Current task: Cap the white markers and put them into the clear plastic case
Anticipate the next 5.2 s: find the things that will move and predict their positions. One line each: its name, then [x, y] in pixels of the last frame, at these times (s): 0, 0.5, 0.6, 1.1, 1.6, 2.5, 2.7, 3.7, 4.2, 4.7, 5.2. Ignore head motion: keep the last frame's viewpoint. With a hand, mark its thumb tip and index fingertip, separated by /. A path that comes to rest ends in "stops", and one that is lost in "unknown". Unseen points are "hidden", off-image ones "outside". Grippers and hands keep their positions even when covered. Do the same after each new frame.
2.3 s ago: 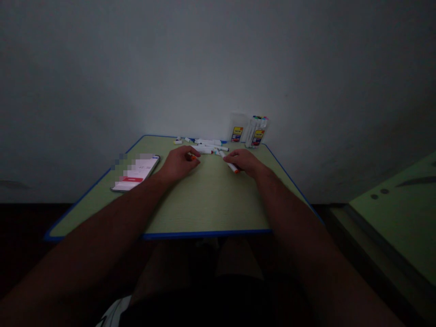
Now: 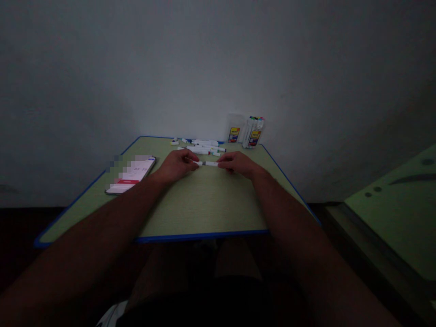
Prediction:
white marker with orange end: [216, 164] [215, 166] [213, 165] [208, 160] [209, 158] [211, 160] [210, 159] [212, 155] [212, 152] [215, 153] [236, 136]
white and orange marker cap: [198, 163] [198, 165] [197, 164] [190, 159] [190, 158] [196, 160] [195, 160] [193, 159] [194, 158] [199, 159] [220, 142]
left hand: [198, 167]/[198, 162] [199, 167]/[199, 163] [198, 166]/[198, 162] [190, 162]/[193, 158] [189, 160]/[192, 156] [198, 162]/[197, 160] [197, 161]/[195, 161] [194, 162]/[195, 157] [193, 162]/[196, 157] [195, 162]/[196, 157] [200, 173]/[202, 168]
right hand: [217, 166]/[216, 165] [216, 167]/[215, 166] [216, 166]/[216, 164] [216, 170]/[210, 158] [216, 165]/[210, 155] [222, 162]/[217, 158] [220, 161]/[216, 157] [223, 156]/[227, 149] [226, 149]/[228, 147] [230, 148]/[232, 143] [252, 128]/[255, 126]

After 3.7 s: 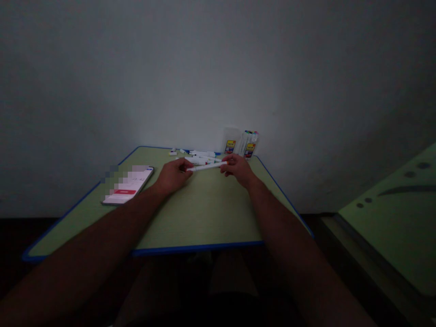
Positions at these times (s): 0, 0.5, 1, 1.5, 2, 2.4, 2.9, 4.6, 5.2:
white marker with orange end: [209, 166] [209, 164] [212, 164] [232, 149] [266, 120] [266, 120] [256, 128] [249, 144] [249, 145]
white and orange marker cap: [191, 170] [192, 169] [196, 170] [217, 154] [252, 130] [256, 131] hidden hidden hidden
left hand: [191, 173]/[192, 168] [191, 172]/[193, 168] [192, 173]/[193, 168] [197, 183]/[199, 179] stops
right hand: [219, 168]/[223, 161] [222, 161]/[224, 158] [226, 160]/[228, 155] [247, 142]/[249, 140] [280, 108]/[282, 108] [276, 107]/[279, 106] [262, 115]/[263, 114] [249, 134]/[251, 131] [250, 128]/[253, 128]

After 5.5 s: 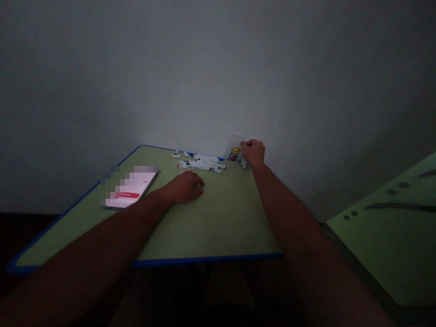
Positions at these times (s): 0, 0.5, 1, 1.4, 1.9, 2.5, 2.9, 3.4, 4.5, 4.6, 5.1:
white marker with red end: [194, 167] [194, 167] [197, 168] [200, 170] [211, 178] [211, 180] [214, 181] [218, 177] stops
white and red marker cap: hidden [186, 172] [186, 172] [186, 172] [187, 172] [187, 173] [187, 172] [189, 172] [193, 177] stops
left hand: [202, 191]/[204, 185] [176, 168]/[181, 164] [177, 169]/[180, 166] [177, 171]/[182, 167] [181, 174]/[184, 168] [190, 175]/[190, 173] [186, 175]/[189, 169] [190, 176]/[193, 172] [193, 180]/[198, 179] stops
right hand: [243, 143]/[243, 147] [219, 169]/[217, 167] [207, 175]/[204, 166] [206, 174]/[204, 168] [220, 184]/[215, 179] [216, 184]/[215, 180] [220, 184]/[218, 182] [221, 181]/[220, 180] [218, 181]/[219, 176] stops

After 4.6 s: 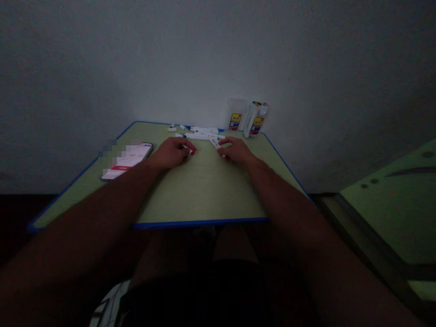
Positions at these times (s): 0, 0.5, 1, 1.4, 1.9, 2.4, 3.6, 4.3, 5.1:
white marker with red end: [217, 147] [217, 146] [220, 146] [220, 149] [219, 151] [218, 150] [214, 146] [210, 151] [207, 153]
left hand: [190, 153]/[194, 151] [192, 153]/[195, 151] [192, 153]/[194, 151] [193, 152]/[192, 148] [194, 151]/[193, 148] [194, 151]/[189, 144] [189, 150]/[189, 147] [190, 151]/[191, 148] [195, 154]/[194, 150]

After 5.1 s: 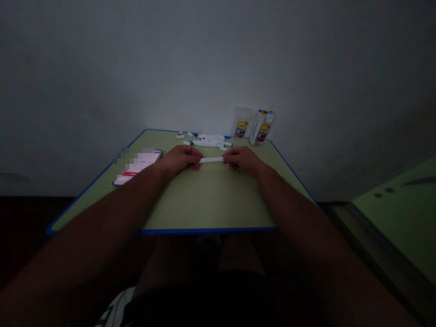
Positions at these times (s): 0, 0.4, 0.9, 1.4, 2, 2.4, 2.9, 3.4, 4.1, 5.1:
white marker with red end: [214, 160] [214, 159] [216, 156] [215, 155] [214, 154] [215, 153] [215, 154] [216, 154] [215, 154] [220, 147]
white and red marker cap: [198, 161] [199, 160] [201, 155] [201, 153] [196, 155] [195, 154] [198, 154] [198, 155] [198, 155] [202, 152]
right hand: [223, 160]/[223, 159] [223, 159]/[225, 159] [225, 155]/[227, 157] [223, 156]/[225, 157] [221, 160]/[220, 152] [221, 157]/[219, 150] [225, 155]/[224, 152] [224, 155]/[224, 153] [224, 154]/[223, 153] [234, 142]/[235, 141]

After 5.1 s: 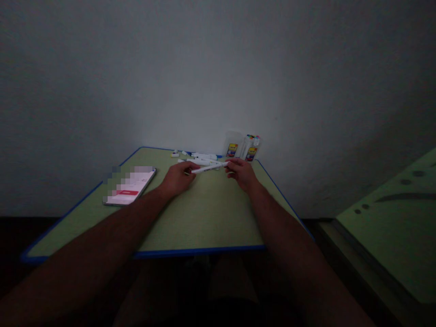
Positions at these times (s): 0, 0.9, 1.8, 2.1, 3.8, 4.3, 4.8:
white marker with red end: [213, 166] [240, 149] [270, 122] [264, 125] hidden [250, 147] [249, 148]
white and red marker cap: [196, 171] [225, 156] [259, 135] hidden hidden hidden hidden
left hand: [195, 175]/[199, 169] [201, 185]/[201, 175] [201, 186]/[201, 178] stops
right hand: [225, 163]/[227, 162] [253, 142]/[254, 143] [281, 112]/[283, 110] [271, 117]/[273, 116] unknown

